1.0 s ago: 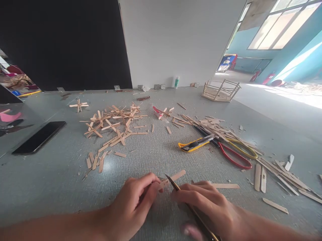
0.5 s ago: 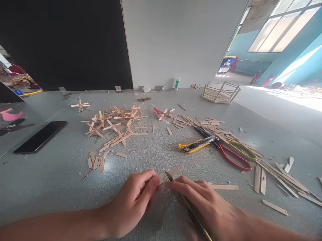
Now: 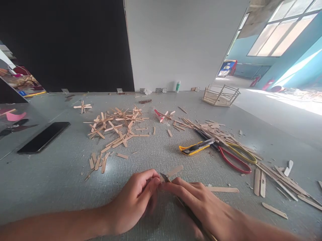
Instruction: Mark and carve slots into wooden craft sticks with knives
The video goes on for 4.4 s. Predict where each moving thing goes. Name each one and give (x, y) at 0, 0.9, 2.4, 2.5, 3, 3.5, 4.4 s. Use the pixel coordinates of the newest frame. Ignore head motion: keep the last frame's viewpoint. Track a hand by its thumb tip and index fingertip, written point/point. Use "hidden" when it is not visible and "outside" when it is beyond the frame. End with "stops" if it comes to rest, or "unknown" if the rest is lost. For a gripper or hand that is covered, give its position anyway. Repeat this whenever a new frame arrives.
slim yellow craft knife: (187, 208) (187, 205) (186, 210) (186, 210) (182, 199) (189, 203) (186, 205)
slotted wooden craft stick: (169, 175) (163, 169) stops
left hand: (161, 175)/(159, 194) (156, 170)/(157, 187) (157, 170)/(152, 191) (157, 171)/(151, 192) (155, 168)/(151, 190) (159, 173)/(155, 191) (159, 173)/(153, 193)
right hand: (184, 219)/(162, 193) (186, 211)/(177, 196) (190, 210)/(166, 187) (187, 207)/(165, 188) (179, 198)/(165, 180) (185, 212)/(171, 191) (190, 228)/(167, 188)

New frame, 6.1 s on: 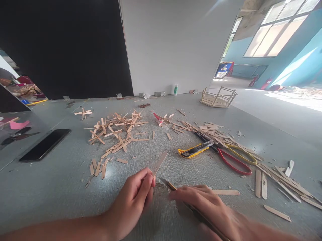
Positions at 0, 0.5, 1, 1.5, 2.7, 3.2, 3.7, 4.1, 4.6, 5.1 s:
slim yellow craft knife: (192, 210) (191, 212) (194, 213) (190, 194) (188, 195) (188, 198) (185, 198) (183, 197) (183, 194) (184, 193)
slotted wooden craft stick: (157, 169) (159, 171) (160, 171) (166, 201) (173, 198) (174, 198) (174, 205) (173, 205) (170, 196) (172, 198)
left hand: (153, 173)/(150, 191) (155, 176)/(151, 195) (156, 176)/(157, 193) (171, 204)/(176, 208) (175, 235)/outside (172, 235)/outside (172, 233)/outside (171, 227)/(174, 239) (171, 219)/(173, 229) (173, 226)/(169, 235)
right hand: (202, 235)/(172, 203) (193, 236)/(166, 203) (201, 232)/(171, 206) (186, 205)/(178, 206) (184, 208)/(181, 214) (186, 209)/(181, 220) (187, 212)/(181, 221) (183, 211)/(178, 218) (181, 206)/(178, 214) (182, 207)/(177, 212)

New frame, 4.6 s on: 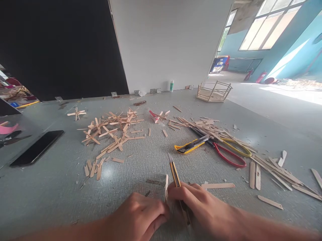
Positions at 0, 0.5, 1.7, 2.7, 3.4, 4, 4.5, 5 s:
slim yellow craft knife: (179, 189) (180, 189) (188, 177) (192, 187) (193, 205) (193, 193) (186, 191) (177, 193)
slotted wooden craft stick: (167, 193) (168, 195) (163, 176) (151, 170) (146, 170) (159, 202) (155, 182) (163, 182)
left hand: (166, 215)/(169, 225) (169, 223)/(166, 231) (150, 201)/(161, 199) (148, 210)/(167, 188) (148, 211)/(163, 184) outside/(172, 215) (153, 220)/(171, 206) (150, 211)/(166, 214)
right hand: (177, 202)/(174, 210) (178, 203)/(174, 208) (180, 184)/(178, 187) (192, 197)/(180, 200) (195, 234)/(177, 217) (189, 213)/(175, 197) (184, 203)/(171, 188) (186, 190)/(173, 182)

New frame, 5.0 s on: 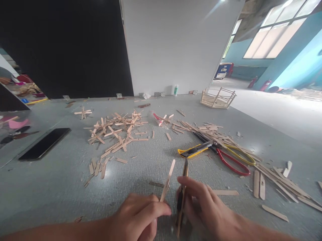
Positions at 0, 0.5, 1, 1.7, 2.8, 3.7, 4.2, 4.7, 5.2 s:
slim yellow craft knife: (182, 196) (187, 203) stops
slotted wooden craft stick: (167, 184) (161, 194) (165, 200) (165, 183) (167, 186) (168, 179) (167, 180) (166, 181) (168, 183)
plain wooden craft stick: (223, 193) (217, 192) (191, 169) (174, 196) (169, 195) (165, 181) (165, 182) (164, 186) (164, 188)
left hand: (154, 213)/(170, 217) (158, 206)/(148, 228) (156, 202)/(144, 215) (157, 180)/(155, 200) (164, 195)/(164, 196) (158, 197)/(169, 175) (157, 201)/(167, 169) (161, 203)/(167, 172) (168, 214)/(168, 175)
right hand: (189, 195)/(177, 185) (217, 185)/(212, 187) (192, 162)/(197, 171) (200, 207)/(182, 205) (185, 207)/(171, 199) (183, 205)/(168, 196) (180, 209)/(166, 199) (179, 211)/(161, 202) (179, 211)/(163, 203)

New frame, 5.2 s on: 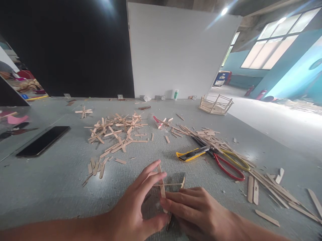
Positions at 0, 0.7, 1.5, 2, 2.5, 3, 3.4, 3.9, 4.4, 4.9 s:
slotted wooden craft stick: (166, 185) (165, 185) (163, 186) (163, 192) (163, 201) (167, 199) (167, 193) (164, 195) (163, 202) (162, 202)
plain wooden craft stick: (163, 189) (162, 190) (162, 190) (164, 196) (162, 190) (167, 210) (167, 208) (163, 196) (162, 195) (162, 192)
left hand: (165, 215)/(166, 176) (161, 215)/(163, 175) (162, 215)/(160, 171) (162, 226)/(161, 171) (160, 215)/(160, 169) outside/(171, 183) outside/(172, 188) (160, 223)/(168, 179) (160, 225)/(166, 177) (163, 224)/(165, 175)
right hand: (176, 212)/(161, 204) (181, 203)/(165, 191) (182, 197)/(167, 185) (180, 193)/(169, 185) (180, 197)/(170, 196) (182, 191)/(173, 191) (181, 193)/(171, 193) (179, 201)/(169, 199) (179, 206)/(168, 202) (179, 204)/(168, 199)

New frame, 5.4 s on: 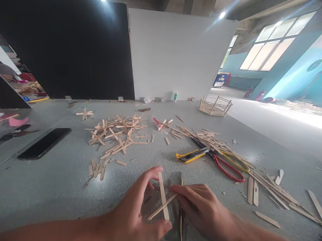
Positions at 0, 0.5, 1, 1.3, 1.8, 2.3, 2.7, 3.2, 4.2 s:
slotted wooden craft stick: (164, 206) (165, 188) (162, 199) (162, 207) (162, 191) (161, 203) (163, 195) (162, 192) (160, 210)
plain wooden craft stick: (163, 195) (164, 201) (158, 185) (161, 193) (163, 201) (158, 185) (163, 201) (161, 195) (160, 195)
left hand: (161, 225)/(157, 172) (163, 234)/(163, 173) (159, 209)/(151, 162) (159, 221)/(152, 166) (162, 233)/(159, 172) (160, 209)/(151, 164) (161, 235)/(158, 173) (157, 224)/(154, 168) (153, 221)/(154, 167)
right hand: (180, 196)/(170, 191) (179, 189)/(173, 191) (182, 200)/(179, 212) (181, 196)/(176, 205) (181, 191)/(179, 203) (182, 203)/(179, 217) (181, 193)/(179, 205) (181, 199)/(180, 215) (183, 199)/(184, 217)

